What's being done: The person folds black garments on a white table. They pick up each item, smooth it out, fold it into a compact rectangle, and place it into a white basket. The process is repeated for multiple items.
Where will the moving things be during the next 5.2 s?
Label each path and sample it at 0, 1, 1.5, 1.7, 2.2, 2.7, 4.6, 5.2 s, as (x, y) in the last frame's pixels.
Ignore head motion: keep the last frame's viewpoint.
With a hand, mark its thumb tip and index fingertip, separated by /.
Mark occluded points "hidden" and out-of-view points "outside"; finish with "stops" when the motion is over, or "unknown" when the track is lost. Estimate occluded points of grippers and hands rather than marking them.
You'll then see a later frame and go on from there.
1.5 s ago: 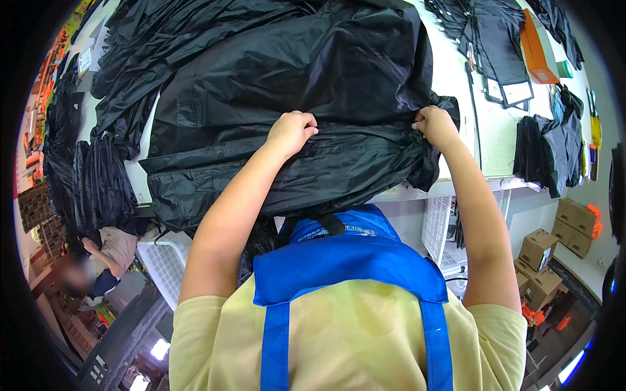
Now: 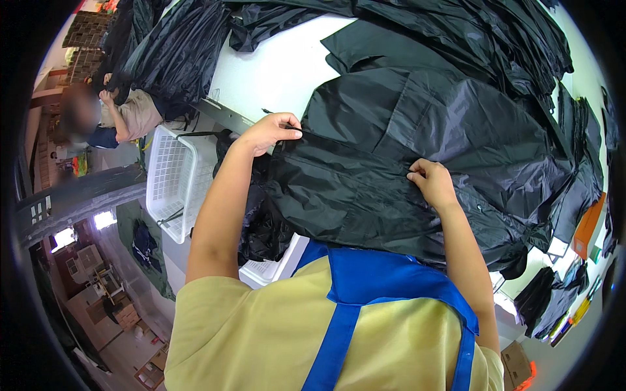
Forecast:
black rain jacket: (411, 166) (404, 165) (403, 161) (403, 163) (416, 161) (453, 157) hidden (433, 101)
left hand: (300, 136)/(298, 132) (297, 142)/(296, 137) (298, 142)/(293, 125) (298, 144)/(286, 118) (294, 125)/(294, 115) (253, 141)/(251, 108) unknown
right hand: (411, 176)/(417, 170) (411, 179)/(417, 174) (412, 179)/(418, 175) (412, 178)/(418, 175) (519, 152)/(527, 143) (605, 214)/(602, 199) unknown

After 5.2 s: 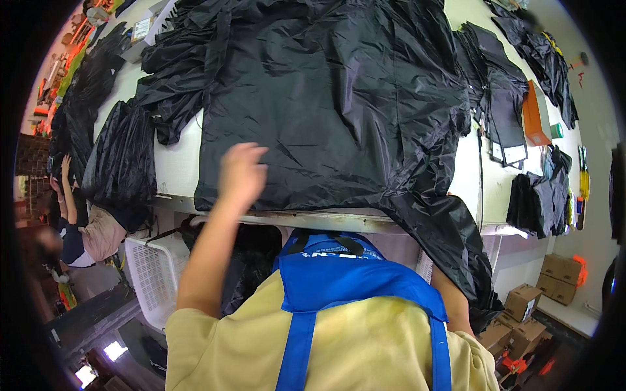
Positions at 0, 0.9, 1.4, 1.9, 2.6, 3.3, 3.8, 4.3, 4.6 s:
black rain jacket: (333, 112) (333, 103) (331, 117) (311, 109) (299, 101) (307, 105) (309, 96) (329, 105) (375, 100)
left hand: (265, 173)/(268, 156) (377, 223)/(370, 207) (376, 232)/(376, 220) (252, 166)/(244, 163) (322, 165)/(326, 163) (323, 168)/(330, 152) (322, 174)/(321, 156) (357, 154)/(355, 148) (372, 166)/(378, 159)
right hand: (452, 236)/(451, 229) (420, 142)/(419, 121) (443, 120)/(443, 109) (432, 142)/(429, 138) (358, 114)/(339, 107) (407, 138)/(382, 128) (382, 180)/(368, 150) (362, 182)/(366, 149) (465, 123)/(473, 117)

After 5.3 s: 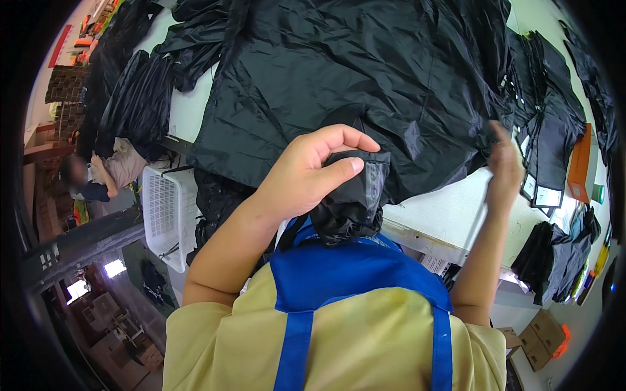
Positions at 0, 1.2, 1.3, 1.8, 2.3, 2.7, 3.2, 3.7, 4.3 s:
black rain jacket: (352, 98) (346, 100) (353, 95) (340, 87) (326, 82) (314, 84) (336, 93) (331, 99) (330, 101)
small tool with black cord: hidden (509, 199) (505, 215) (501, 211) stops
left hand: (360, 167)/(373, 150) (334, 147)/(347, 132) (338, 147)/(351, 134) (332, 161)/(341, 140) (304, 184)/(304, 177) (259, 160)/(260, 129) (208, 133)/(214, 121) (198, 151)/(205, 144) (200, 154)/(207, 144)
right hand: (498, 150)/(498, 129) (508, 188)/(519, 192) (498, 169)/(500, 167) (414, 198)/(425, 143) (373, 130)/(392, 129) (341, 134)/(354, 123) (346, 194)/(373, 157) (374, 178)/(397, 161) (367, 184)/(391, 160)

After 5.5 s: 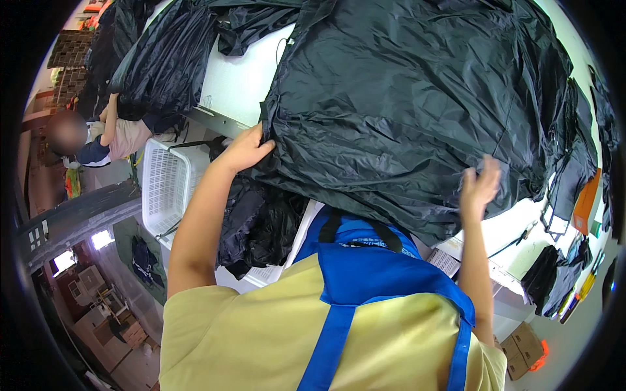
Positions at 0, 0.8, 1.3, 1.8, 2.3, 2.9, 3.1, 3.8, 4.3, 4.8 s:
black rain jacket: (406, 117) (406, 121) (406, 123) (402, 124) (411, 97) (431, 109) (429, 134) (413, 135) (425, 135) (434, 143)
left hand: (271, 142)/(272, 120) (272, 101)/(272, 90) (276, 162)/(265, 137) (256, 174)/(254, 142) (292, 62)/(289, 77) (290, 94)/(286, 96) (288, 138)/(282, 136) (314, 15)/(314, 11) (319, 26)/(316, 24) (504, 106)/(514, 92)

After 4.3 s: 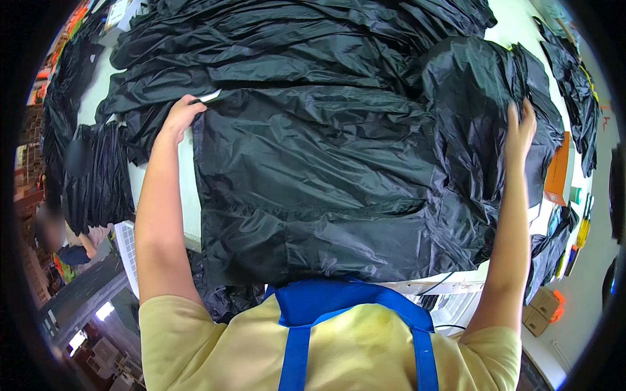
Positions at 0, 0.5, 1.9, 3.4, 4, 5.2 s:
black rain jacket: (342, 181) (357, 183) (360, 189) (334, 176) (330, 193) (333, 180)
left hand: (204, 106)/(202, 103) (419, 134)/(430, 112) (402, 100)/(390, 93) (249, 143)/(240, 145) (265, 155)/(269, 149) (249, 166)/(234, 153)
right hand: (508, 105)/(515, 101) (532, 63)/(523, 58) (483, 201)/(483, 190) (388, 131)/(394, 102) (327, 136)/(321, 142) (431, 102)/(431, 95)

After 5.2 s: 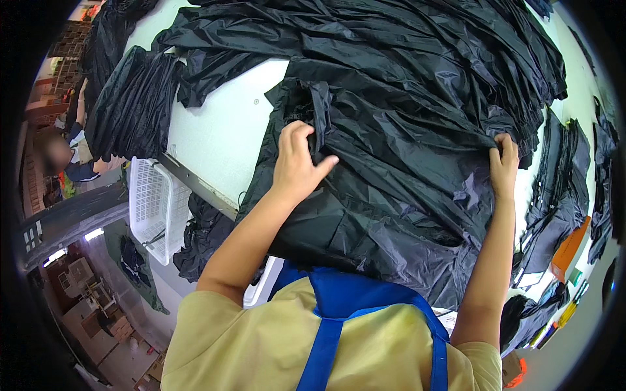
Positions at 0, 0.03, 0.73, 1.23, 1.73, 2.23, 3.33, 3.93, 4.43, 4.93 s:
black rain jacket: (381, 186) (381, 185) (383, 180) (382, 177) (376, 228) (382, 249) (393, 239) (419, 265) (447, 260) hidden
left hand: (317, 148)/(307, 130) (316, 144)/(307, 126) (277, 96)/(280, 94) (313, 60)/(313, 50) (236, 110)/(238, 103) (302, 231)/(302, 201) (297, 200)/(299, 177) (373, 288)/(387, 220) (410, 283)/(434, 266) unknown
right hand: (495, 148)/(496, 141) (494, 148)/(495, 143) (502, 143)/(505, 143) (499, 150)/(504, 144) (516, 254)/(521, 252) (426, 294)/(427, 289) (393, 266)/(408, 244) (402, 212)/(393, 194) (442, 262)/(458, 251) (504, 324)/(519, 327)

